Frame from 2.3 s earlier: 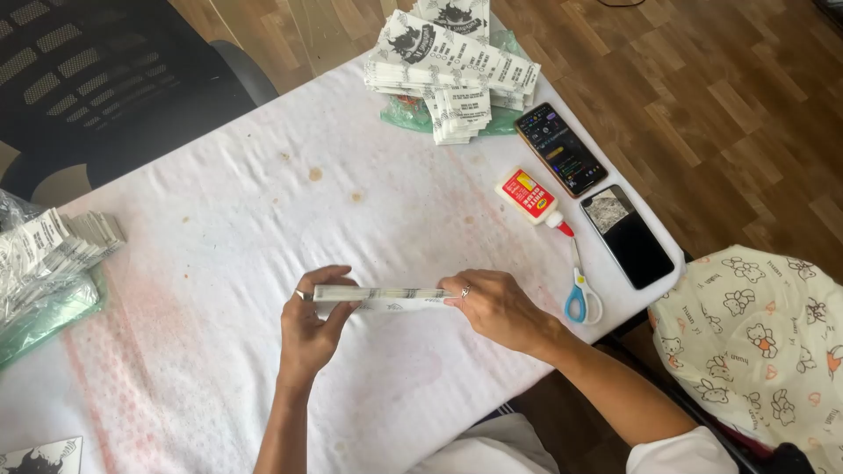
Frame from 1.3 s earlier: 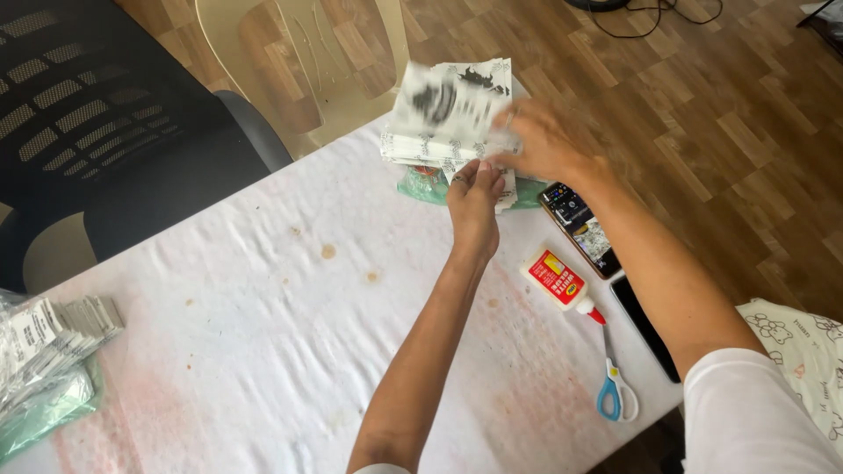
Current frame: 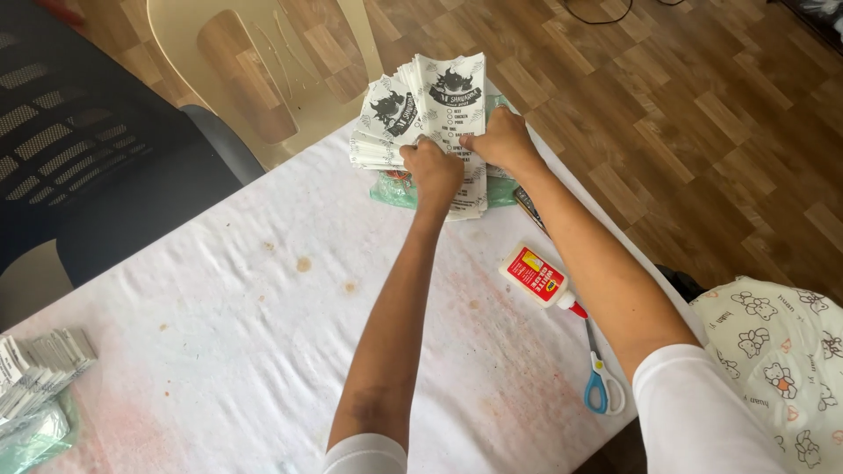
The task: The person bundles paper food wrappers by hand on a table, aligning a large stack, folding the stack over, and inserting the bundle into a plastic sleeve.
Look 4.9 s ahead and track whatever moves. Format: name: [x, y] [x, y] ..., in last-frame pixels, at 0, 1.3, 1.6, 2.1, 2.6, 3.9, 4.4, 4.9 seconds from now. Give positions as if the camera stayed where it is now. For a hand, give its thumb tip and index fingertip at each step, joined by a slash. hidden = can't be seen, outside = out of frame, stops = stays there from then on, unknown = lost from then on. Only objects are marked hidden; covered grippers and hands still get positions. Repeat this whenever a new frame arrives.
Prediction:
stack of printed paper wrappers: [454, 129] [450, 95] [447, 135] [454, 113] [448, 140] [437, 131] [443, 130] [443, 125]
left hand: [449, 163]/[429, 147] [448, 128]/[426, 97] [443, 174]/[414, 150] [477, 161]/[449, 162] [472, 173]/[461, 159] [422, 147]/[402, 140] [485, 161]/[474, 145] [474, 157]/[452, 144]
right hand: [458, 140]/[489, 125] [456, 98]/[461, 75] [437, 145]/[467, 136] [484, 117]/[462, 85] [467, 145]/[452, 111] [428, 135]/[445, 118] [464, 137]/[450, 113] [465, 132]/[445, 91]

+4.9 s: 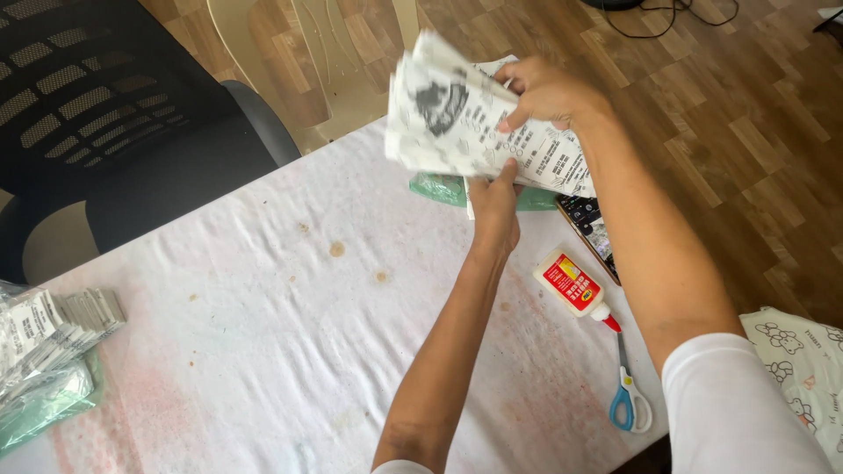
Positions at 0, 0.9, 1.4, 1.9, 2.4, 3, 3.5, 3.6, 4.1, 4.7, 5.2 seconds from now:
stack of printed paper wrappers: [485, 124] [480, 128] [486, 128] [485, 137] [385, 238] [342, 442] [363, 461] [358, 468] [332, 439] [340, 468] [349, 443]
left hand: [513, 159]/[490, 144] [466, 135]/[442, 133] [522, 165]/[499, 167] [519, 168]/[503, 166] [387, 271]/[381, 251] outside/[222, 448] outside outside/[364, 413] outside/[321, 451] outside outside
right hand: [507, 133]/[490, 90] [465, 128]/[506, 112] [514, 130]/[499, 104] [504, 143]/[511, 129] [438, 271]/[431, 222] [418, 422]/[380, 404] [411, 435]/[398, 442] [403, 449]/[399, 434] outside/[409, 400] outside/[402, 388] outside/[368, 419]

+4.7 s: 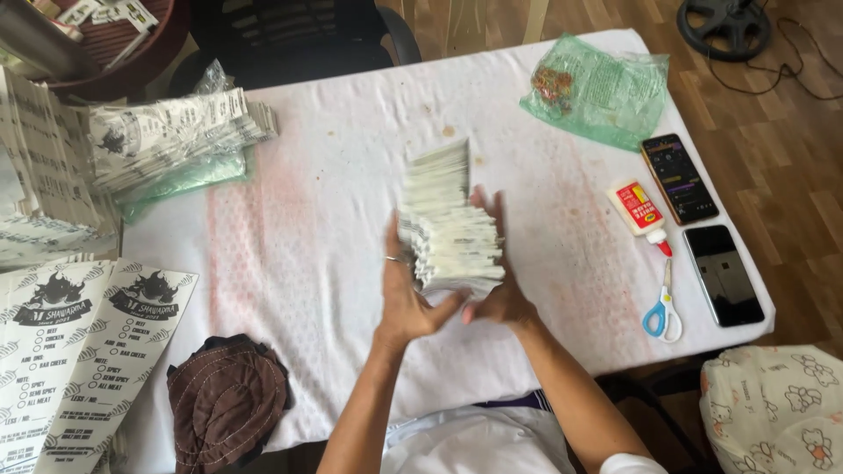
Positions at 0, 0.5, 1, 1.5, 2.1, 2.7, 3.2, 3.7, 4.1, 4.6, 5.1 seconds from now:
stack of printed paper wrappers: [448, 224] [455, 216] [451, 219] [452, 236] [443, 243] [443, 238] [449, 225] [450, 214] [432, 219] stops
left hand: [472, 291]/[407, 212] [465, 285]/[402, 207] [464, 282]/[389, 208] [464, 297]/[409, 214] [468, 298]/[393, 202] [465, 298]/[392, 198] [464, 292]/[391, 195] [440, 266]/[392, 187] [434, 282]/[390, 210] [444, 286]/[382, 218] [435, 276]/[361, 206]
right hand: [457, 325]/[501, 198] [450, 330]/[457, 231] [467, 359]/[532, 187] [435, 369]/[482, 181] [461, 206]/[451, 189] [460, 188]/[465, 190] [533, 232]/[493, 138] [441, 287]/[439, 251] [425, 320]/[428, 228] [420, 323]/[420, 243] [424, 289]/[427, 230]

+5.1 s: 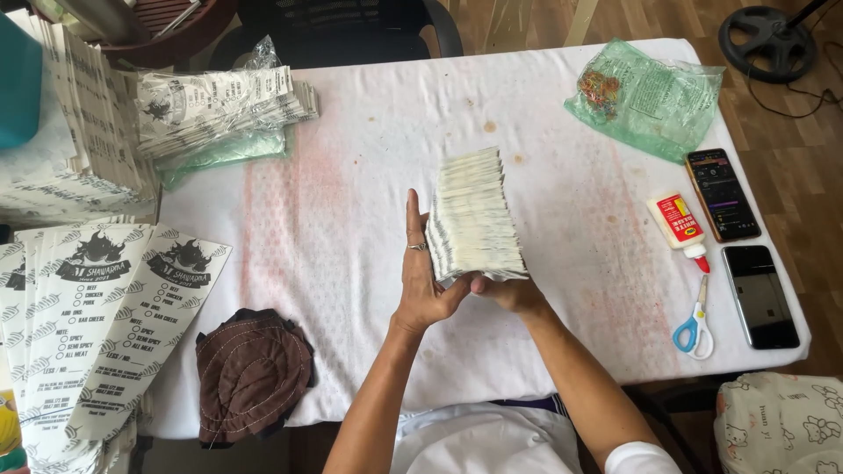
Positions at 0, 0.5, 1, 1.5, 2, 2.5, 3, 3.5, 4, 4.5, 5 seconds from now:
stack of printed paper wrappers: [476, 219] [472, 209] [478, 240] [471, 263] [499, 252] [498, 256] [500, 259] [502, 256] [452, 258] [470, 249] [479, 271]
left hand: [476, 272]/[408, 195] [464, 253]/[443, 216] [472, 269]/[459, 234] [457, 256]/[440, 235] [495, 261]/[475, 232] [495, 269]/[483, 237] [486, 268]/[479, 244] [491, 267]/[478, 243] [421, 254]/[412, 251] [434, 235]/[444, 228] [469, 264]/[456, 219]
right hand: [459, 284]/[466, 226] [464, 250]/[456, 224] [485, 266]/[492, 248] [481, 269]/[489, 247] [488, 287]/[499, 250] [498, 285]/[500, 252] [497, 286]/[504, 254] [504, 270]/[505, 252] [585, 240]/[582, 209] [490, 256]/[488, 225] [471, 246]/[492, 192]

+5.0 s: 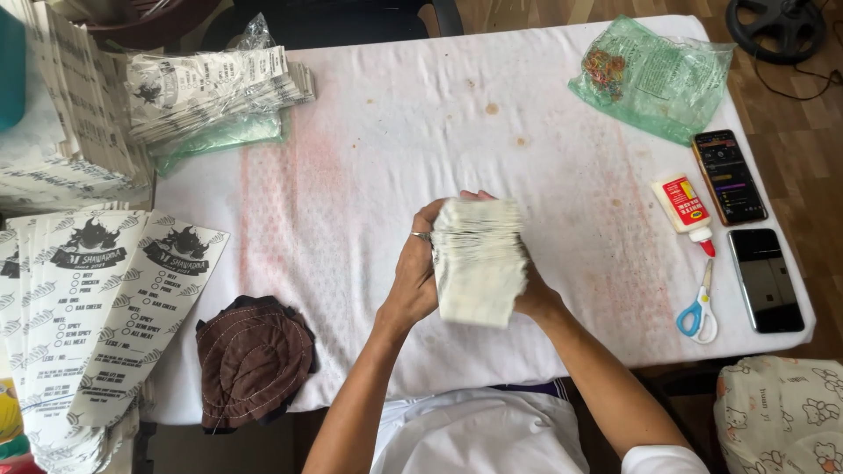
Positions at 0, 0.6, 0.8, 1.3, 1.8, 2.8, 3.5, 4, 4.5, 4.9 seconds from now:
stack of printed paper wrappers: [477, 258] [472, 211] [481, 210] [436, 239] [412, 245] [476, 237] [484, 240] [499, 229] [499, 225] [493, 222]
left hand: [467, 252]/[454, 205] [475, 259]/[422, 164] [460, 253]/[444, 187] [464, 235]/[406, 167] [322, 182]/[320, 190] [415, 267]/[410, 222] [411, 262]/[410, 225] [410, 239]/[392, 201] [454, 230]/[454, 200] [456, 245]/[438, 193]
right hand: [469, 232]/[491, 177] [471, 221]/[480, 193] [463, 222]/[467, 201] [445, 248]/[459, 230] [478, 288]/[489, 270] [534, 263]/[526, 200] [525, 264]/[528, 208] [542, 229]/[547, 199] [528, 226]/[538, 207] [564, 174]/[581, 157]

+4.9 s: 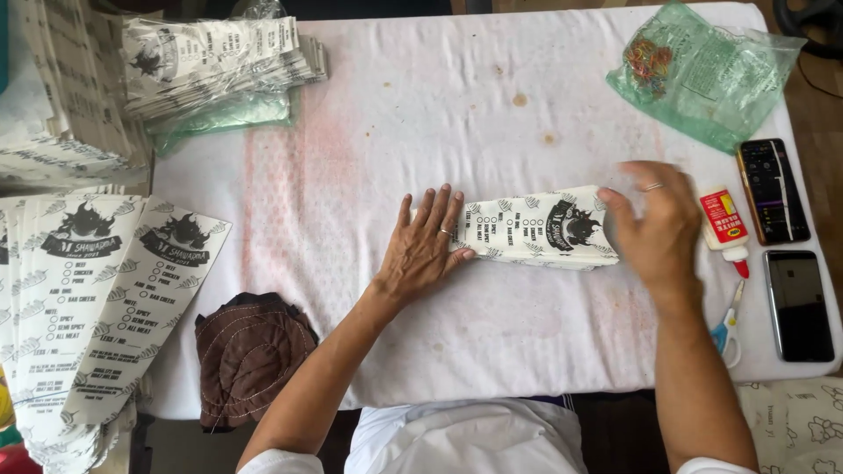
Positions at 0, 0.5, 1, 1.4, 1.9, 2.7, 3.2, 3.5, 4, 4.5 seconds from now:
stack of printed paper wrappers: [516, 229] [506, 225] [503, 225] [512, 221] [496, 221] [497, 227] [498, 234] stops
clear plastic sleeve of wrappers: [220, 61] [220, 61] [220, 61] [220, 61] [220, 61] [220, 61] [220, 61] [220, 61] [211, 62] [207, 194]
left hand: [475, 252]/[460, 194] [472, 251]/[455, 194] [448, 233]/[434, 185] [453, 234]/[423, 174] [490, 216]/[487, 173] [471, 232]/[455, 180] [290, 19]/[243, 6] outside outside [351, 159]/[338, 145]
right hand: [604, 187]/[625, 169] [485, 248]/[481, 201] [581, 224]/[614, 183] [523, 227]/[505, 193] [500, 231]/[496, 178] [501, 253]/[511, 186] [482, 165]/[485, 122] [336, 39]/[348, 32] [285, 80]/[312, 26] [365, 307]/[390, 162]

